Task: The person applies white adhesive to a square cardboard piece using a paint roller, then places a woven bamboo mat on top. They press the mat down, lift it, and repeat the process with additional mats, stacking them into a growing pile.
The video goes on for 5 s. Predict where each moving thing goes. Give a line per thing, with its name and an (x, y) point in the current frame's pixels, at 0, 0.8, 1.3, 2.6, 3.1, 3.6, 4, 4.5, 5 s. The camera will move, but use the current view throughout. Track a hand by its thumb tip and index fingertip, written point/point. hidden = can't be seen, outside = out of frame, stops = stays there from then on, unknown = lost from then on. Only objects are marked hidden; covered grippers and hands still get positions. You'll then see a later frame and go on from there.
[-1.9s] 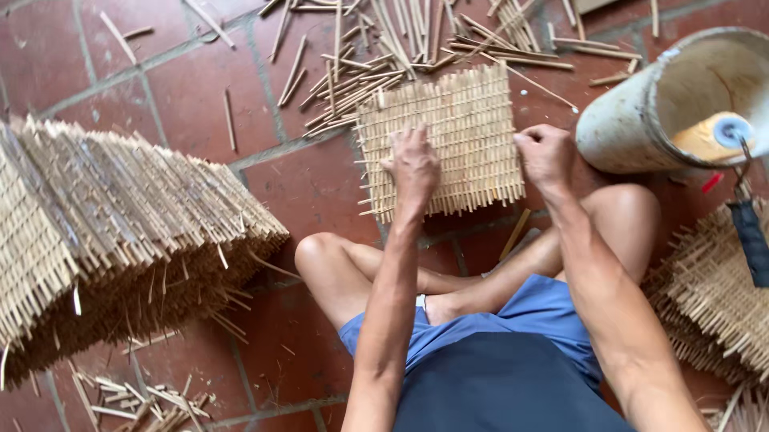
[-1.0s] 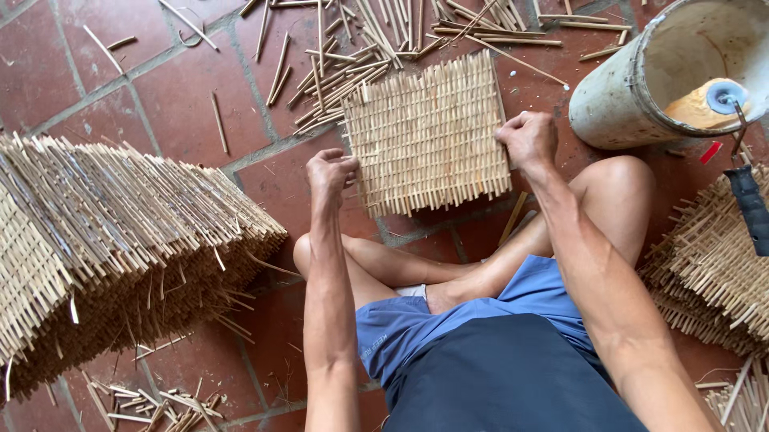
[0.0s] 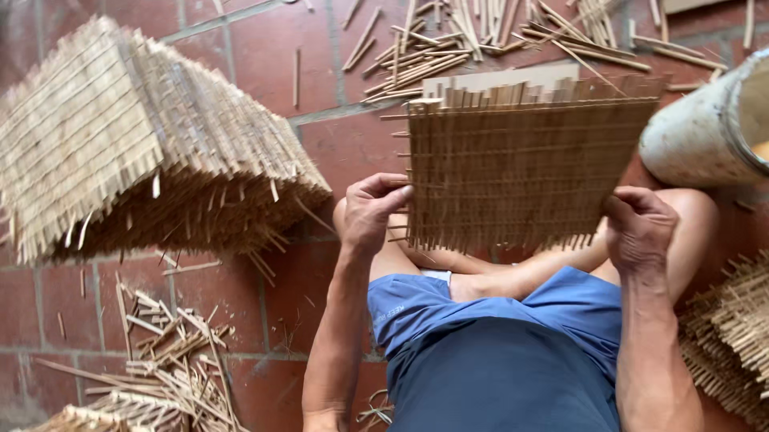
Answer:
woven bamboo mat: (517, 170) (405, 83) (74, 93) (96, 109) (100, 108) (125, 132) (125, 132) hidden hidden
paint roller with dark handle: (762, 151) (762, 151) (762, 151) (762, 151) (762, 151) (762, 151) outside (705, 147) outside
brown cardboard sheet: (502, 82) (502, 82) (502, 82) (502, 82) (502, 82) (502, 82) (502, 82) (501, 135) (499, 135)
left hand: (406, 189)/(408, 181) (232, 167)/(235, 155) outside outside (13, 172)/(4, 167) unknown
right hand: (609, 197)/(615, 193) (537, 80)/(530, 88) (105, 2)/(121, 7) (131, 76)/(148, 79) (134, 81)/(161, 70) (740, 200)/outside outside outside outside

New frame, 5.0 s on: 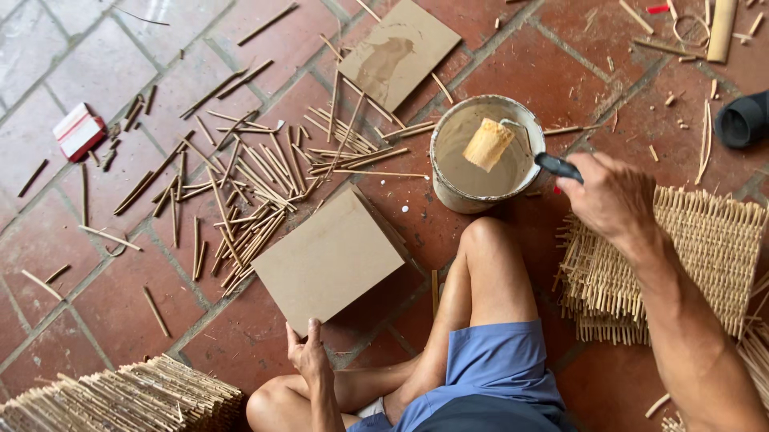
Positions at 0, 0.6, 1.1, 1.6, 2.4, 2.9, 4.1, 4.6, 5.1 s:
paint roller with dark handle: (489, 144) (457, 157) (498, 129) (518, 108) (335, 200) (361, 215) (368, 169) (290, 242) (275, 244)
brown cardboard sheet: (328, 262) (327, 259) (325, 255) (325, 248) stops
left hand: (314, 318)/(297, 310) (312, 316)/(296, 309) (317, 308)/(288, 307) (315, 306)/(295, 300) (315, 306)/(306, 300) (321, 307)/(314, 302) (322, 305)/(316, 300) (324, 298)/(319, 293) (322, 309)/(316, 298)
right hand: (563, 175)/(573, 172) (493, 155)/(497, 153) (580, 178)/(567, 175) (582, 172)/(565, 176) (415, 192)/(409, 178) (406, 183)/(391, 168) (398, 131)/(391, 122) (354, 253)/(353, 236) (323, 279)/(335, 271)

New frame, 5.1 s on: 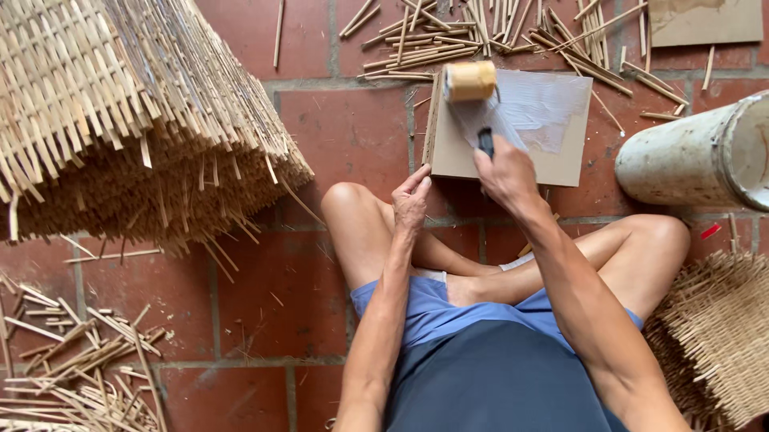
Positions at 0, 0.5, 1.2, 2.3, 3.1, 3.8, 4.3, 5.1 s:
paint roller with dark handle: (470, 82) (468, 63) (526, 171) (513, 176) (542, 119) (523, 78) (495, 124) (443, 163)
left hand: (429, 177)/(427, 163) (398, 176)/(396, 163) (388, 174)/(390, 161) (371, 177)/(389, 168) (371, 178)/(387, 170) (375, 177)/(391, 168) (382, 175)/(398, 167) (380, 175)/(398, 166)
right hand: (481, 153)/(490, 155) (453, 140)/(462, 147) (613, 194)/(606, 172) (557, 240)/(568, 233) (569, 182)/(575, 191) (562, 140)/(578, 150) (529, 187)/(544, 185) (535, 173)/(531, 161)

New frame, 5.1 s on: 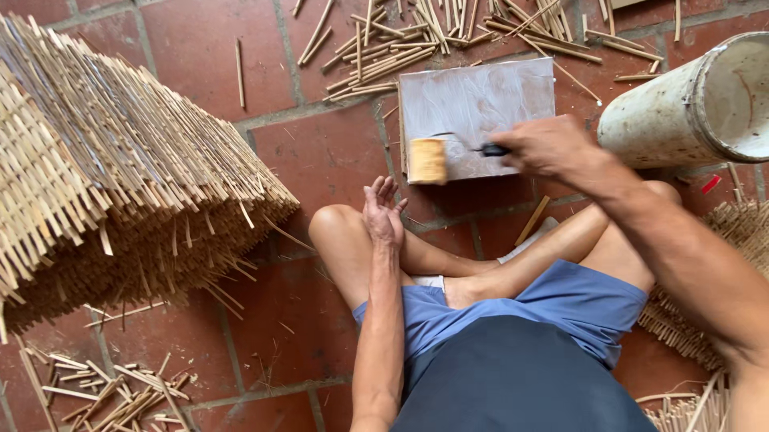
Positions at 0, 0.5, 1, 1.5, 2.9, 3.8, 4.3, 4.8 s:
paint roller with dark handle: (428, 161) (489, 126) (536, 91) (398, 88) (652, 115) (728, 156) stops
woven bamboo mat: (735, 252) (735, 252) (735, 252) (735, 252) (735, 252) (735, 252) (733, 307) outside
left hand: (364, 187)/(381, 174) (364, 186)/(382, 174) (364, 186)/(381, 174) (362, 189)/(380, 177) (345, 191)/(368, 178) (328, 195)/(346, 189) (329, 198)/(346, 189) (332, 203)/(347, 195)
right hand: (512, 160)/(507, 148) (567, 129)/(560, 113) (600, 84)/(597, 56) (470, 70)/(463, 54) (710, 192)/(728, 161) outside outside outside

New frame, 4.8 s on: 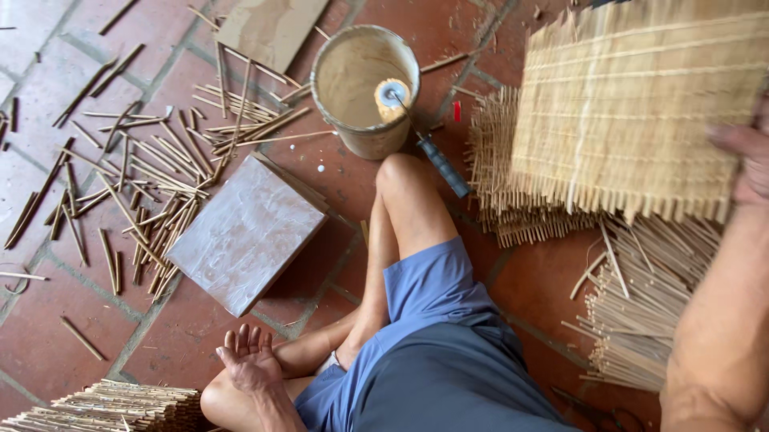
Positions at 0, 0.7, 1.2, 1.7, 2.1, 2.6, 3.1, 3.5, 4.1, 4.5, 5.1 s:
woven bamboo mat: (637, 110) (309, 250) (265, 230) (261, 228) (254, 235) (259, 233) (257, 229) (260, 223) (288, 225) (305, 239) (272, 227)
left hand: (218, 350)/(233, 330) (248, 332)/(247, 313) (221, 296)/(216, 284) (218, 289)/(213, 283) (215, 294)/(209, 290) (212, 296)/(205, 291) (212, 293)/(204, 289) (219, 284)/(217, 281) (240, 281)/(236, 278) (260, 295)/(259, 293) (217, 329)/(202, 326)
right hand: (689, 121)/(687, 98) (350, 211)/(343, 186) (304, 195)/(299, 171) (313, 193)/(309, 181) (307, 199)/(303, 187) (308, 193)/(303, 190) (318, 191)/(304, 193) (303, 185)/(307, 185) (332, 191)/(336, 186) (347, 203)/(350, 198) (337, 189)/(334, 182)

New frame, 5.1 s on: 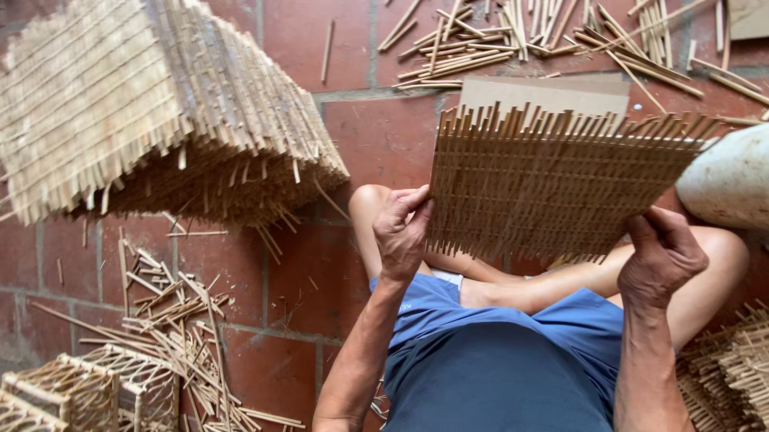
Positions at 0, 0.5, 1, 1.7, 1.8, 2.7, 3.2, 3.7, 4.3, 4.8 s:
woven bamboo mat: (553, 182) (462, 96) (60, 56) (90, 62) (93, 64) (96, 72) (120, 98) (120, 98) (120, 98) hidden
brown cardboard sheet: (543, 98) (543, 98) (543, 98) (543, 98) (543, 98) (543, 98) (543, 98) (543, 98) (536, 143) (527, 152)
left hand: (431, 203)/(427, 188) (318, 158)/(310, 129) outside (16, 96)/(13, 87) (18, 99)/(14, 90) (34, 113)/(23, 109) (34, 117)/(25, 123) (380, 209)/(371, 188) (503, 203)/(513, 165) (459, 189)/(427, 164)
right hand: (633, 219)/(641, 212) (589, 114)/(592, 110) outside (181, 15)/(188, 17) (177, 15)/(182, 14) (169, 17)/(200, 42) (177, 26)/(216, 37) unknown

